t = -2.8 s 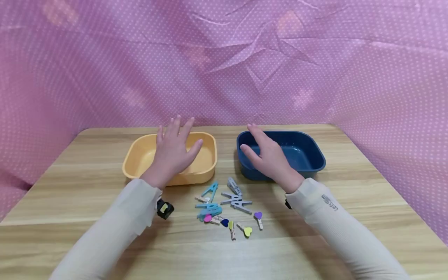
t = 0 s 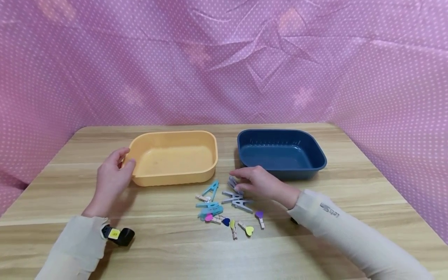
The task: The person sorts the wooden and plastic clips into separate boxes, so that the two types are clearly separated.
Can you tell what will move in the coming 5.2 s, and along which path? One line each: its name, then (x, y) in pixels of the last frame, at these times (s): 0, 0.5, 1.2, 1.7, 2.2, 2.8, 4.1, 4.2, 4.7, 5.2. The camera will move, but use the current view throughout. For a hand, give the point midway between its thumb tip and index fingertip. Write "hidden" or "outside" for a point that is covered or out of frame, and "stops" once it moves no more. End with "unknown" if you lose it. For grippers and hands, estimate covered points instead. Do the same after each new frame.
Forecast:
grey plastic clip: (234, 184) (233, 184) (234, 183) (235, 183) (234, 183) (234, 181) (232, 169) (230, 167) (224, 163) (217, 159)
right hand: (229, 181) (227, 183) (228, 182) (228, 182) (228, 182) (229, 181) (227, 168) (226, 166) (220, 162) (213, 158)

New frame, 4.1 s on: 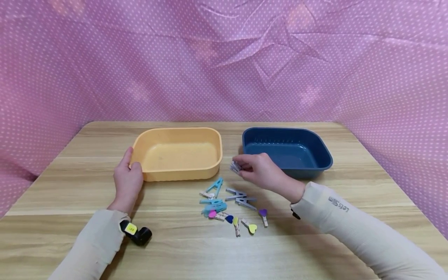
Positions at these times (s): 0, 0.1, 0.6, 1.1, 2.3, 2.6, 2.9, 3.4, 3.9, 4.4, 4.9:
grey plastic clip: (236, 167) (235, 166) (228, 161) (221, 157) (211, 152) (207, 150) (203, 148) (202, 148) (196, 167) stops
right hand: (231, 167) (230, 164) (224, 160) (218, 155) (207, 151) (203, 149) (199, 148) (197, 147) (200, 145) (206, 144) (210, 148)

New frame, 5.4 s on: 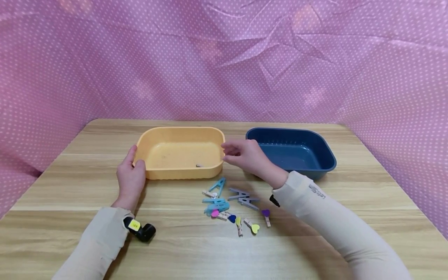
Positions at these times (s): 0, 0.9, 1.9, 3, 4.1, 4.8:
right hand: (219, 152) (233, 167) (240, 184) (245, 200) stops

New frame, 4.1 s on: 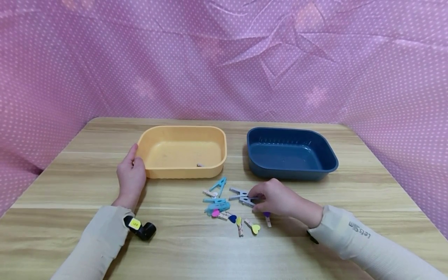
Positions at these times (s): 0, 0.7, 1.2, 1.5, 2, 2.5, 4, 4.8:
grey plastic clip: (248, 201) (246, 200) (246, 198) (245, 195) (244, 188) (243, 182) (228, 162) (216, 152)
right hand: (247, 204) (246, 204) (245, 201) (245, 199) (243, 191) (242, 185) (226, 165) (215, 156)

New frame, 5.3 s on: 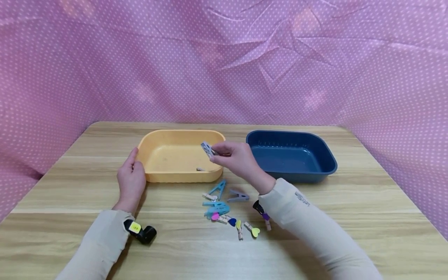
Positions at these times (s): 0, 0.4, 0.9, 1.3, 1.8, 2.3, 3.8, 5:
grey plastic clip: (209, 150) (206, 146) (196, 164) stops
right hand: (207, 154) (205, 150) (209, 149) (213, 149) (219, 151) (223, 156) (235, 178) (232, 195)

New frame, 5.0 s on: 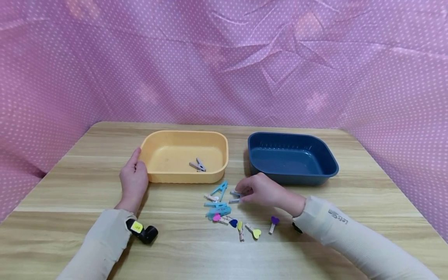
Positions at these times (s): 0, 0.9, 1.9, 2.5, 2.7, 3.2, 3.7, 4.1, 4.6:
grey plastic clip: (239, 198) (238, 198) (238, 195) (237, 191) (237, 190) (238, 188) (238, 185) (239, 182) (239, 180)
right hand: (234, 196) (234, 199) (234, 195) (233, 192) (234, 192) (235, 189) (235, 188) (236, 185) (237, 182)

